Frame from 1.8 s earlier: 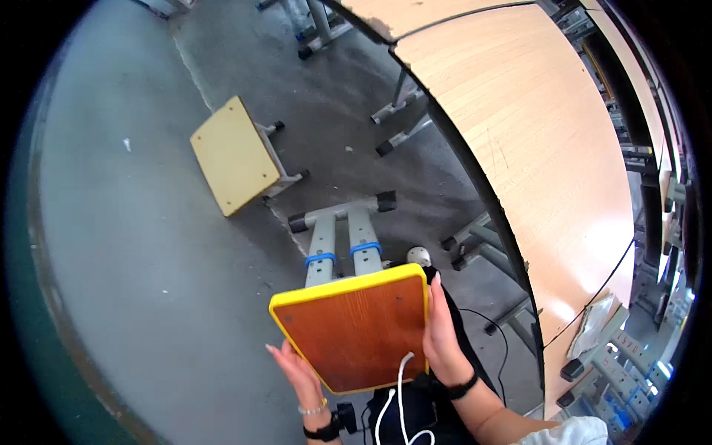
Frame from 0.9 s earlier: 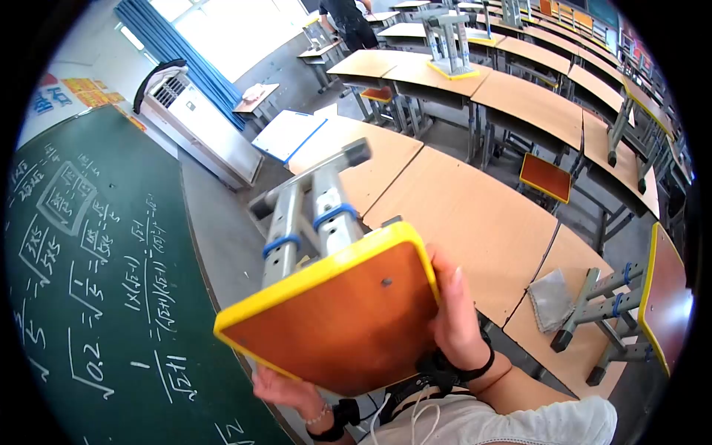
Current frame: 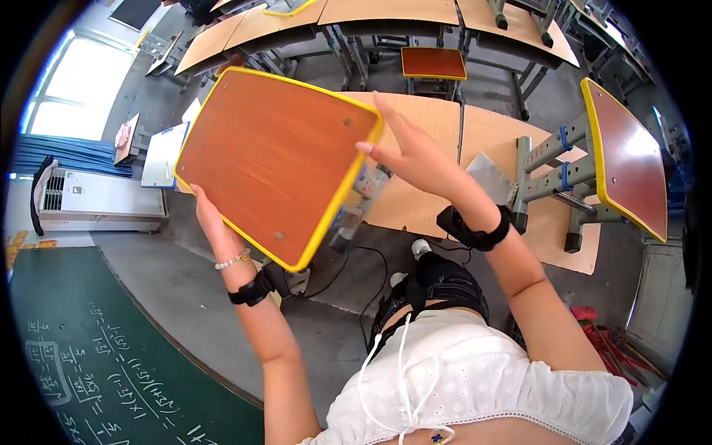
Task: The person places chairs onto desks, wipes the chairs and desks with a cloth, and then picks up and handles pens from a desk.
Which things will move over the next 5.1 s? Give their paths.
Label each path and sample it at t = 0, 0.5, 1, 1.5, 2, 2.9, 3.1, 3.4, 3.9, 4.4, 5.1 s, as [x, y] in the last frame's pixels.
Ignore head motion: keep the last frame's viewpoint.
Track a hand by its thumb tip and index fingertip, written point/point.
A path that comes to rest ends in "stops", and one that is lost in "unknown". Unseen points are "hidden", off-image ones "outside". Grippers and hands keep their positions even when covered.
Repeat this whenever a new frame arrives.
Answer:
brown stool with yellow rim: [278, 161] [302, 132] [333, 105] [327, 102] [320, 96] [317, 90] stops
grey cloth: [489, 178] [489, 178] [489, 178] [489, 178] [489, 178] [470, 179] [465, 189] [477, 196] stops
left hand: [195, 184]/[214, 174] [220, 159]/[236, 153] [246, 123]/[255, 129] [243, 125]/[254, 140] [242, 124]/[252, 135] [354, 266]/[352, 270] [369, 263]/[365, 264] [444, 215]/[441, 207] [508, 119]/[501, 110] [509, 116]/[497, 120] [504, 115]/[494, 113]
right hand: [364, 142]/[375, 106] [395, 58]/[385, 67] [416, 32]/[403, 41] [415, 27]/[396, 35] [421, 44]/[401, 57] [461, 186]/[458, 175] [449, 203]/[447, 190] [513, 248]/[514, 247] [579, 273]/[572, 279] [581, 262]/[573, 272] [581, 260]/[570, 273]

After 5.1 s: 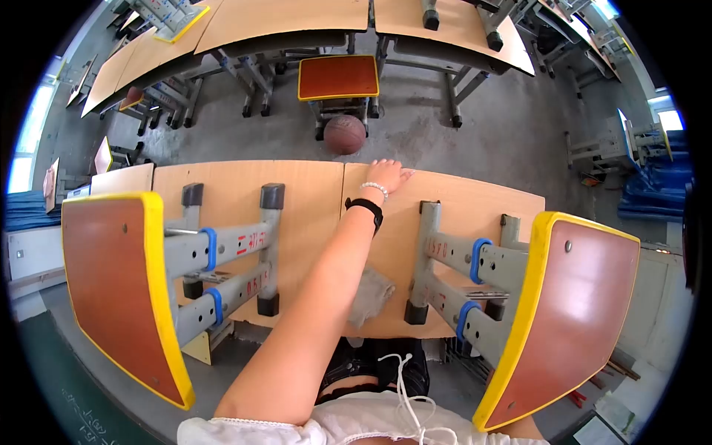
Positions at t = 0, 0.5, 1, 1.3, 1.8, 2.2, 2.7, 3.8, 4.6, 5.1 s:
beige stool: [198, 348] [198, 348] [198, 348] [198, 348] [198, 348] [198, 348] [190, 337] [106, 359] [74, 289] [63, 255]
grey cloth: [372, 295] [372, 295] [347, 275] [274, 354] [139, 294] [166, 288] stops
light wooden desk: [439, 250] [392, 292] stops
left hand: [410, 175]/[398, 168] [336, 362]/[331, 348] [239, 416]/[234, 410] [235, 420]/[235, 416] [194, 393]/[197, 391] [174, 374]/[179, 369] [179, 352]/[183, 357] [103, 398]/[109, 385] [62, 331]/[65, 328] [48, 304]/[54, 303]
right hand: [503, 327]/[491, 335] [423, 352]/[433, 362] [347, 297]/[352, 287] [270, 359]/[273, 350] [148, 306]/[145, 295] [156, 322]/[158, 317] [182, 328]/[186, 319] [100, 328]/[107, 334] [55, 291]/[66, 276] [52, 271]/[46, 253]

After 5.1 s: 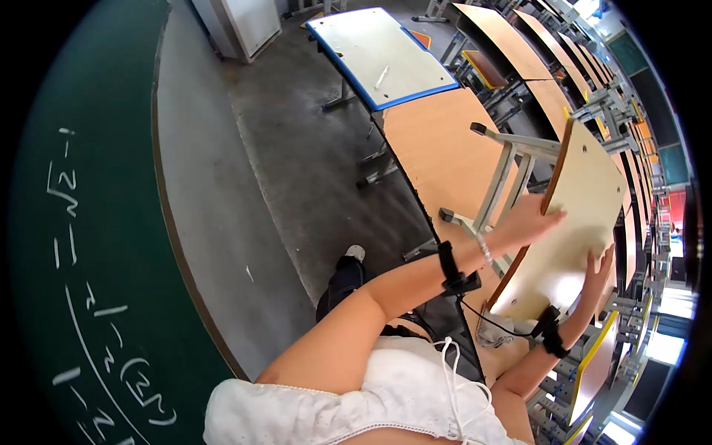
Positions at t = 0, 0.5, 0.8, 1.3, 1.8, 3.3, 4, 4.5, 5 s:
beige stool: [567, 222] [566, 178] [547, 142] [549, 150] stops
wooden desk with chipped edge: [451, 167] [451, 167] [451, 167] [451, 167] [451, 167] [462, 194] [463, 204] [452, 200] [447, 201]
left hand: [564, 213]/[553, 223] [554, 146]/[548, 155] [529, 112]/[527, 119] [547, 148]/[541, 148] [542, 145]/[537, 146] [395, 147]/[398, 160] [398, 148]/[397, 163] stops
right hand: [591, 252]/[606, 244] [539, 235]/[568, 227] [561, 200]/[570, 186] [588, 206]/[594, 189] [590, 214]/[594, 198] [464, 288]/[454, 282] [465, 289]/[455, 285] [464, 290]/[451, 283] [464, 296]/[451, 300]

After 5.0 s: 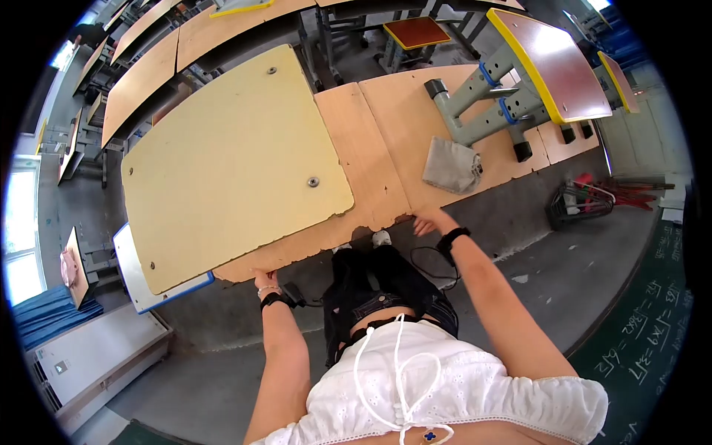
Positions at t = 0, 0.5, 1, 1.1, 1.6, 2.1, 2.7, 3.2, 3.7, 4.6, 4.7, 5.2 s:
grey cloth: [452, 166] [449, 160] [416, 209] [404, 224] [280, 273] [200, 231] hidden hidden hidden [210, 225] stops
black-grip pen: hidden hidden hidden hidden hidden hidden [207, 267] [245, 225] [203, 312] [93, 339] [91, 335] [82, 329]
wooden desk with chipped edge: [306, 195] [278, 190] stops
left hand: [250, 268]/[263, 264] [263, 282]/[260, 283] [280, 336]/[286, 334] [268, 346]/[274, 343] [243, 371]/[246, 367] [221, 372]/[225, 369] [199, 363]/[199, 362] [209, 342]/[209, 341] [187, 341]/[188, 339] [101, 361]/[103, 359] [96, 354]/[101, 356] [74, 328]/[82, 337]
right hand: [411, 207]/[413, 221] [434, 177]/[441, 162] [400, 214]/[401, 202] [382, 231]/[383, 218] [258, 282]/[257, 266] [192, 263]/[184, 252] [221, 286]/[222, 281] [245, 232]/[247, 228] [206, 315]/[207, 312] [90, 352]/[91, 347] [86, 344]/[89, 341] [73, 329]/[76, 320]

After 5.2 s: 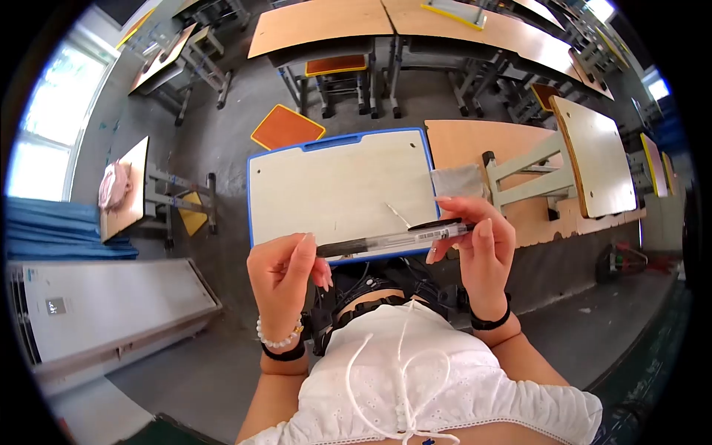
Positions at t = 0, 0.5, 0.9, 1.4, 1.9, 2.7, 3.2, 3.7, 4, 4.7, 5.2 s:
black-grip pen: [392, 240] [341, 247] [326, 252] [307, 279] [282, 273] [228, 280] [229, 275] [251, 279] [281, 281] [285, 230] [317, 216]
left hand: [309, 234]/[319, 267] [271, 223]/[287, 249] [265, 225]/[282, 259] [258, 239]/[270, 275] [257, 236]/[269, 279] [261, 260]/[275, 276] [265, 264]/[277, 275] [285, 274]/[281, 277] [311, 291]/[298, 274] [299, 236]/[289, 232] [316, 224]/[309, 232]
right hand: [486, 218]/[442, 205] [457, 261]/[400, 242] [457, 279]/[400, 258] [442, 298]/[388, 276] [447, 290]/[387, 272] [432, 301]/[391, 289] [432, 296]/[397, 288] [443, 297]/[404, 291] [473, 268]/[402, 288] [411, 225]/[391, 210] [409, 225]/[414, 219]

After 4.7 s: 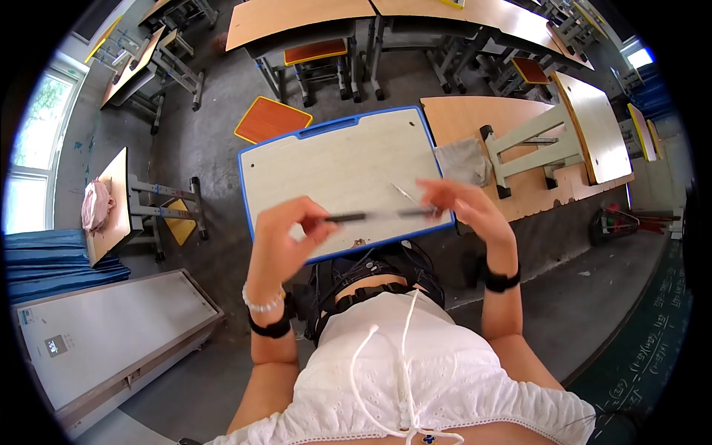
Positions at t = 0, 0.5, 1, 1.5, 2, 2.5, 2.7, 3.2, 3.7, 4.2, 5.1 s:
grey cloth: [463, 164] [463, 164] [463, 164] [463, 164] [463, 164] [463, 164] [463, 164] [463, 164] [463, 164] [459, 163] [309, 151]
black-grip pen: [378, 215] [337, 202] [360, 204] [363, 214] [363, 214] [363, 214] [363, 214] [363, 214] [363, 214] [360, 198] [215, 179]
clear white pen: [405, 195] [405, 195] [395, 192] [399, 207] [366, 226] [358, 231] [357, 232] [357, 232] [342, 187] [359, 208] [221, 209]
left hand: [336, 225]/[322, 222] [325, 214]/[318, 223] [342, 211]/[333, 221] [345, 203]/[339, 214] [355, 198]/[368, 206] [342, 191]/[355, 208] [342, 196]/[352, 213] [339, 193]/[338, 214] [324, 187]/[330, 185] [346, 208]/[345, 195] [227, 199]/[228, 192]
right hand: [456, 201]/[428, 188] [418, 205]/[423, 199] [394, 203]/[395, 200] [397, 229]/[396, 222] [376, 248]/[374, 243] [375, 255]/[355, 253] [369, 256]/[351, 255] [369, 255]/[346, 256] [427, 182]/[435, 162] [446, 185]/[451, 180] [301, 183]/[291, 166]

